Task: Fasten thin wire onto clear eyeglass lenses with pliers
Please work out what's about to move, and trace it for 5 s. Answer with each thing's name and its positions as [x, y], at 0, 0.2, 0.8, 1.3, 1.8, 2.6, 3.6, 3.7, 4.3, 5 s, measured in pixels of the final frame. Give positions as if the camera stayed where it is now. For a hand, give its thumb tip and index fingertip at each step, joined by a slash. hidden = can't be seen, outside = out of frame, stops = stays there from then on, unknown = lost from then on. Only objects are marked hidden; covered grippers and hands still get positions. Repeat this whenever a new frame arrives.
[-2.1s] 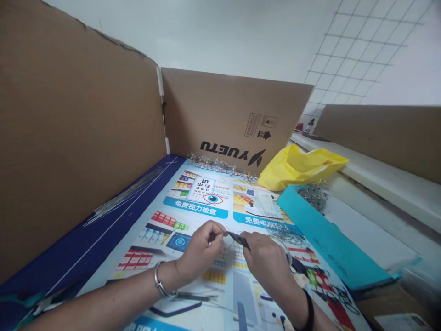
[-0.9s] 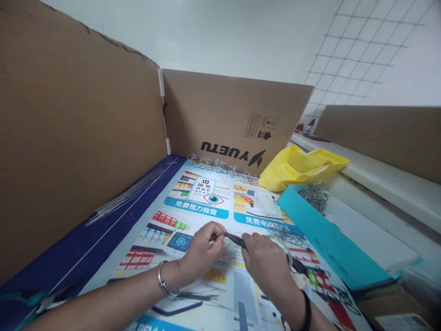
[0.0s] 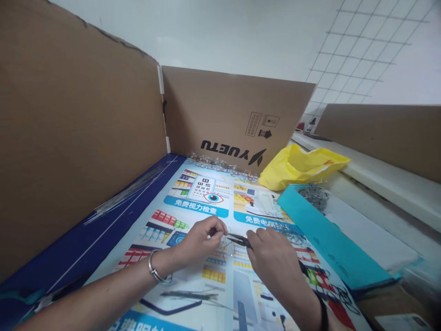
black needle-nose pliers: [243, 241] [244, 241] [242, 240] [241, 240] [240, 241] [240, 242] [243, 237] [242, 240] [202, 239] [188, 225]
clear lenses with thin wire frame: [225, 244] [226, 244] [224, 243] [224, 243] [224, 245] [224, 245] [212, 231] [211, 230] [175, 216] [167, 212]
left hand: [220, 233]/[222, 237] [220, 232]/[222, 236] [220, 234]/[222, 238] [219, 236]/[222, 239] [216, 238]/[221, 240] [217, 239]/[220, 241] [205, 212]/[203, 213] [201, 205]/[198, 208] [178, 180]/[174, 182] [175, 178]/[170, 180]
right hand: [252, 242]/[250, 242] [255, 242]/[252, 240] [252, 240]/[249, 234] [251, 239]/[249, 235] [251, 241]/[249, 241] [251, 244]/[249, 248] [241, 241]/[248, 243] [239, 243]/[246, 246] [203, 241]/[209, 240] [194, 221]/[195, 226]

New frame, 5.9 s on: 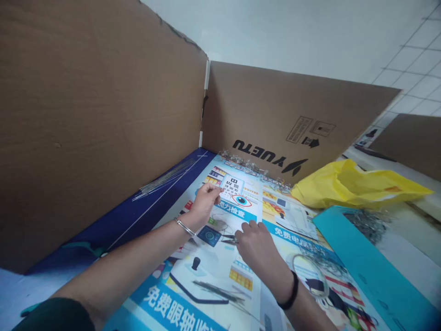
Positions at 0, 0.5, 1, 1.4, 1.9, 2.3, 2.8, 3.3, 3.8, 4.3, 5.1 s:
black needle-nose pliers: [233, 239] [246, 230] [241, 231] [240, 231] [249, 223] [234, 223] [232, 223] [234, 224] [233, 224] [235, 224] [253, 238]
clear lenses with thin wire frame: [220, 222] [227, 225] [226, 226] [228, 228] [232, 230] [222, 223] [217, 223] [218, 224] [217, 223] [218, 223] [241, 233]
left hand: [222, 191]/[217, 194] [228, 200]/[224, 201] [224, 193]/[219, 196] [225, 193]/[219, 197] [222, 192]/[218, 195] [219, 191]/[217, 193] [220, 190]/[216, 194] [220, 190]/[217, 194] [221, 191]/[216, 195] [220, 191]/[216, 194] [241, 210]/[237, 212]
right hand: [241, 240]/[240, 243] [249, 233]/[252, 236] [249, 232]/[249, 236] [251, 234]/[250, 238] [256, 227]/[259, 231] [238, 226]/[242, 227] [234, 225]/[240, 229] [237, 225]/[242, 228] [238, 226]/[240, 229] [237, 226]/[242, 230] [251, 241]/[256, 252]

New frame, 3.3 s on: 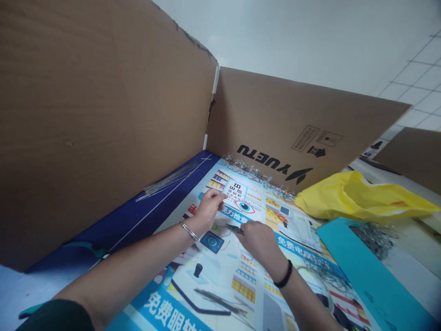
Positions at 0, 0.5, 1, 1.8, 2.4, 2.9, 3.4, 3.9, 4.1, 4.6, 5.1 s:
black needle-nose pliers: [238, 231] [236, 231] [238, 231] [257, 248] [255, 255] [259, 253] [271, 249] [290, 255] [287, 258] [275, 260] [270, 260]
clear lenses with thin wire frame: [223, 231] [222, 230] [222, 230] [246, 242] [247, 243] [253, 246] [255, 252] [256, 252] [257, 252] [258, 257] [255, 260]
left hand: [226, 196]/[223, 200] [226, 197]/[222, 201] [226, 197]/[221, 200] [247, 218]/[243, 220] [250, 222]/[244, 223] [253, 230]/[249, 232] [252, 232]/[248, 234] [253, 236]/[250, 238] [256, 239]/[254, 242] [256, 249]/[255, 251] [254, 252]/[253, 251]
right hand: [241, 233]/[245, 235] [241, 233]/[244, 237] [241, 234]/[246, 238] [256, 251]/[260, 262] [252, 259]/[261, 274] [254, 256]/[262, 270] [266, 249]/[271, 264] [284, 253]/[283, 263] [282, 257]/[279, 263] [276, 263]/[275, 265] [276, 264]/[277, 269]

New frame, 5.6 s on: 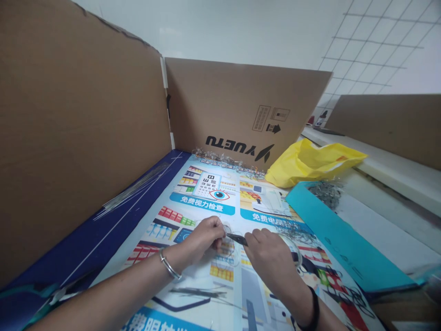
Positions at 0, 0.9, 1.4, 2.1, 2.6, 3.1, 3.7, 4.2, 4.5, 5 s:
black needle-nose pliers: [240, 239] [246, 236] [245, 239] [256, 235] [247, 237] [248, 236] [245, 238] stops
left hand: [225, 234]/[222, 233] [228, 236]/[227, 238] [226, 231]/[224, 236] [225, 232]/[225, 238] stops
right hand: [248, 242]/[248, 245] [245, 238]/[251, 243] [247, 243]/[251, 240] [256, 237]/[258, 236] [256, 237]/[253, 234] [253, 237]/[255, 237] [254, 239]/[255, 240] [254, 241]/[253, 241] [256, 242]/[252, 237] [252, 246]/[253, 245]

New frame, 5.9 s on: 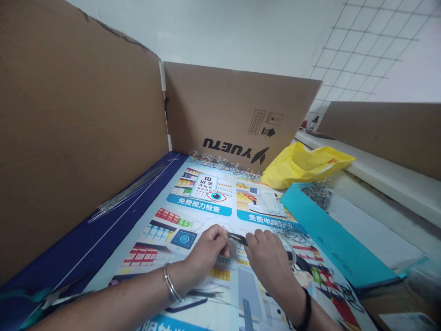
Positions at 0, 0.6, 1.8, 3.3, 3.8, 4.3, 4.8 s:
black needle-nose pliers: [242, 239] [241, 240] [250, 237] [253, 237] [251, 241] stops
right hand: [250, 244]/[249, 243] [252, 244]/[249, 245] [252, 240]/[254, 244] [254, 239]/[257, 246] [261, 243]/[260, 248] stops

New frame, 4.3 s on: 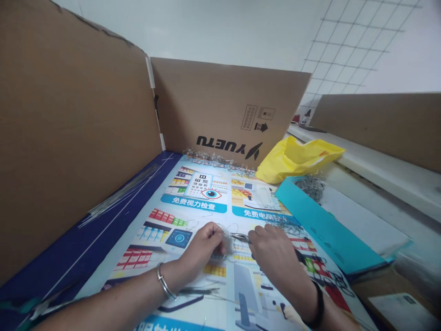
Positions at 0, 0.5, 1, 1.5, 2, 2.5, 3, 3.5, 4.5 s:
right hand: [256, 242]/[254, 247] [254, 240]/[253, 245] [251, 239]/[252, 243] [252, 241]/[251, 244] [251, 244]/[256, 252] [245, 246]/[255, 257] [248, 241]/[254, 247] [252, 237]/[258, 244] [257, 244]/[257, 250]

